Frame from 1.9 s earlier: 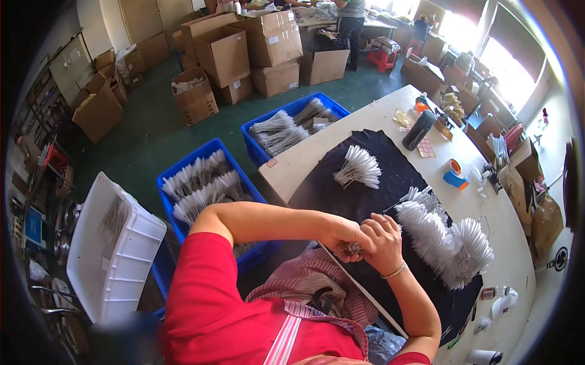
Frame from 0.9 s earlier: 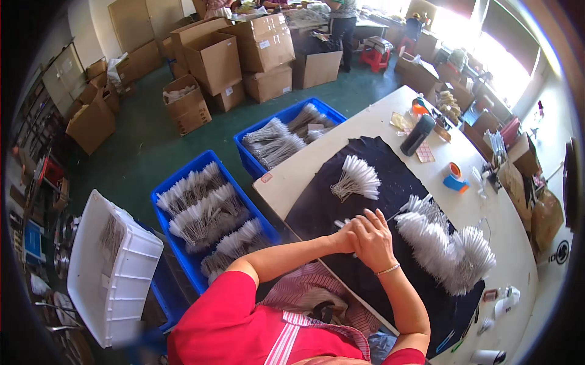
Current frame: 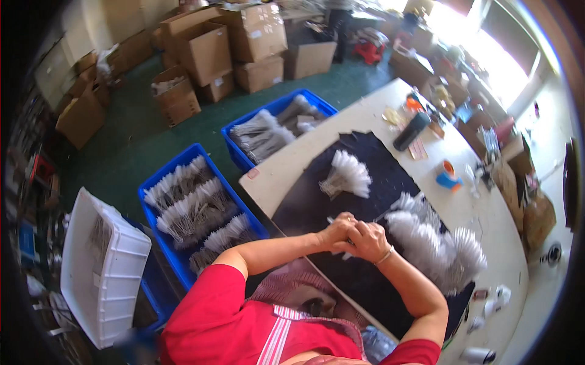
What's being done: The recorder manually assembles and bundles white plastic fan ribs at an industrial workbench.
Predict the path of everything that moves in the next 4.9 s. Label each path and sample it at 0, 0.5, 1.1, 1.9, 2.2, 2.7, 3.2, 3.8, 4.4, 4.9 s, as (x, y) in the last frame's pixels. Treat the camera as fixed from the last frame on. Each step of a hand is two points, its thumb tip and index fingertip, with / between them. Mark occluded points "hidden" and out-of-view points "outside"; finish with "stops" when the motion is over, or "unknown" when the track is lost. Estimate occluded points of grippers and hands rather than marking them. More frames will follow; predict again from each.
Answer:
bundle of white wire-handled brushes: (346, 239) (366, 222) (336, 236) (345, 241) (342, 238) (339, 234) (341, 237) (339, 235) (322, 246) (344, 250)
left hand: (356, 250)/(356, 242) (343, 219)/(335, 187) (355, 255)/(350, 241) (353, 266)/(354, 261) (345, 265)/(349, 256) (335, 258)/(338, 247) (337, 258)/(336, 252) (340, 258)/(335, 248) (327, 259)/(323, 243) (339, 274)/(339, 256)
right hand: (340, 241)/(350, 233) (382, 203)/(388, 213) (352, 243)/(346, 238) (392, 232)/(383, 218) (387, 226)/(385, 212) (363, 238)/(366, 228) (367, 244)/(366, 233) (368, 248)/(373, 231) (350, 274)/(362, 262) (351, 276)/(356, 240)

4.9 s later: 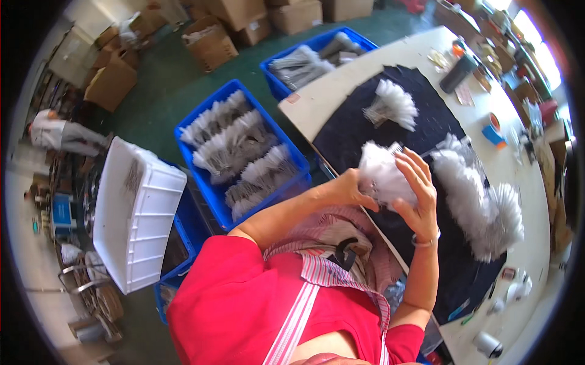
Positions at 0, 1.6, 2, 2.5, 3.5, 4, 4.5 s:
bundle of white wire-handled brushes: (384, 176) (398, 165) (380, 153) (354, 134) (364, 159) (370, 157) (371, 157)
left hand: (376, 206)/(378, 186) (394, 203)/(393, 199) (375, 194)/(375, 194) (368, 164)/(372, 156) (372, 192)/(373, 189) (372, 186)/(378, 172) (373, 190)/(378, 181)
right hand: (391, 202)/(398, 161) (400, 177)/(386, 165) (408, 151)/(404, 143) (419, 167)/(408, 169) (418, 164)/(406, 142) (425, 160)/(410, 140) (423, 164)/(408, 138)

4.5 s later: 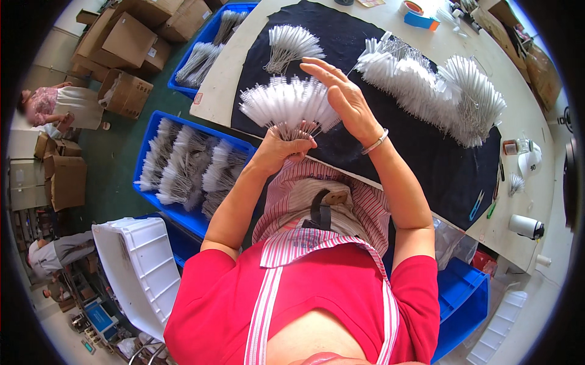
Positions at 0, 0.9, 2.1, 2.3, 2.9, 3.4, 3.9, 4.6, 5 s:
bundle of white wire-handled brushes: (291, 109) (276, 108) (349, 119) (358, 126) (358, 125) (342, 109) (310, 47) (248, 64) (253, 92)
bundle of white wire-handled brushes: (292, 47) (292, 47) (292, 47) (292, 47) (288, 39) (266, 33) (244, 71) hidden hidden
left hand: (309, 140)/(312, 128) (304, 132)/(306, 127) (337, 162)/(325, 171) (301, 69)/(276, 55) (279, 54)/(264, 36) (276, 51)/(270, 49) (277, 80)/(267, 73) (312, 72)/(290, 51) (317, 65)/(313, 50)
right hand: (330, 87)/(305, 70) (332, 75)/(333, 58) (346, 125)/(333, 120) (350, 132)/(338, 129) (346, 133)/(341, 130) (338, 112)/(333, 112) (300, 51)/(310, 53) (325, 37)/(315, 34) (258, 79)/(270, 55)

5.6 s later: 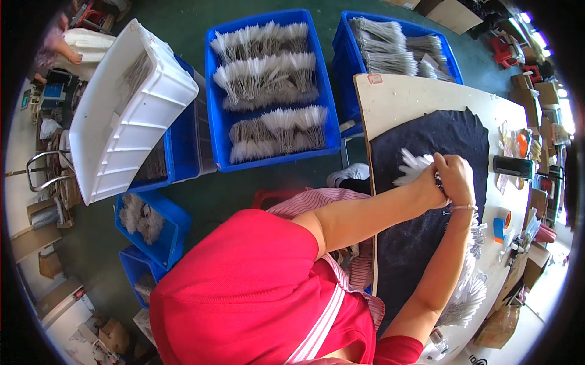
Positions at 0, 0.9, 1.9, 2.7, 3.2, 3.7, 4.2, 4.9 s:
bundle of white wire-handled brushes: (422, 172) (281, 126) (262, 127) (255, 130) (233, 123) hidden hidden hidden
left hand: (460, 172)/(469, 177) (296, 146)/(293, 140) (262, 136)/(250, 131) (273, 139)/(240, 135) (263, 133)/(247, 130) (359, 65)/(354, 53) (469, 307)/(467, 323) (461, 276)/(461, 293)
right hand: (436, 156)/(440, 168) (434, 257)/(429, 245) (359, 207)/(359, 202) (371, 216)/(373, 209) (358, 222)/(361, 213) (408, 280)/(409, 276) (441, 330)/(438, 331) (459, 296)/(461, 301)

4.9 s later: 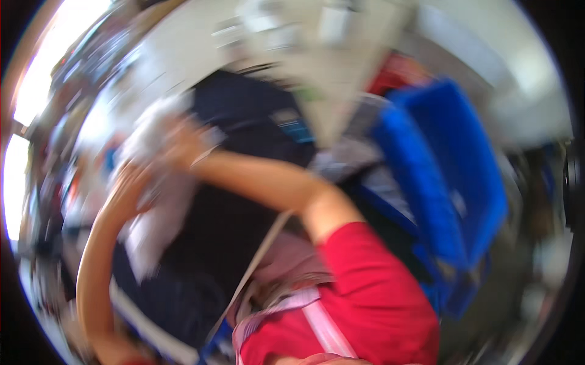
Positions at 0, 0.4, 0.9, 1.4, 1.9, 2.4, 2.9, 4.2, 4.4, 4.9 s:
bundle of white wire-handled brushes: (151, 146) (142, 187) hidden hidden hidden hidden (96, 157) hidden hidden (165, 300)
left hand: (150, 203)/(152, 174) (146, 198)/(146, 189) (144, 196)/(140, 188) (150, 198)/(146, 195) (145, 185)/(142, 179) (133, 162)/(133, 172) (117, 173)/(121, 184) (105, 236)/(118, 243) (118, 234)/(126, 234) (144, 298)/(148, 289)
right hand: (159, 157)/(164, 126) (152, 162)/(162, 114) (151, 167)/(161, 114) unknown

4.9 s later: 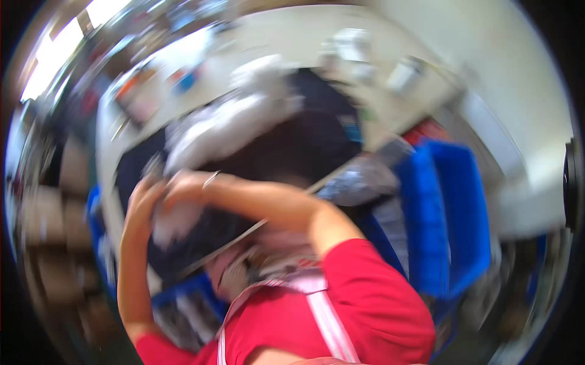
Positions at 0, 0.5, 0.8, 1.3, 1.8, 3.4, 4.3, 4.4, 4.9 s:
bundle of white wire-handled brushes: (172, 208) (165, 221) (166, 221) (175, 234) (175, 236) (178, 233) (182, 221) (191, 221) (202, 200)
small bundle of white wire-handled brushes: hidden hidden hidden hidden hidden hidden (158, 249) (182, 251) (152, 273)
left hand: (157, 191)/(163, 188) (163, 221)/(158, 201) (156, 216)/(162, 207) (173, 234)/(174, 226) (175, 243)/(173, 231) (164, 222)/(158, 213) (173, 231)/(170, 231) (181, 228)/(180, 227) (155, 256)/(152, 255)
right hand: (165, 214)/(161, 211) (160, 217)/(163, 220) (168, 215)/(167, 215) (177, 232)/(173, 230) (184, 231)/(187, 231) (171, 233)/(169, 229) (194, 220)/(189, 215) (181, 223)/(178, 220) (190, 201)/(189, 198)

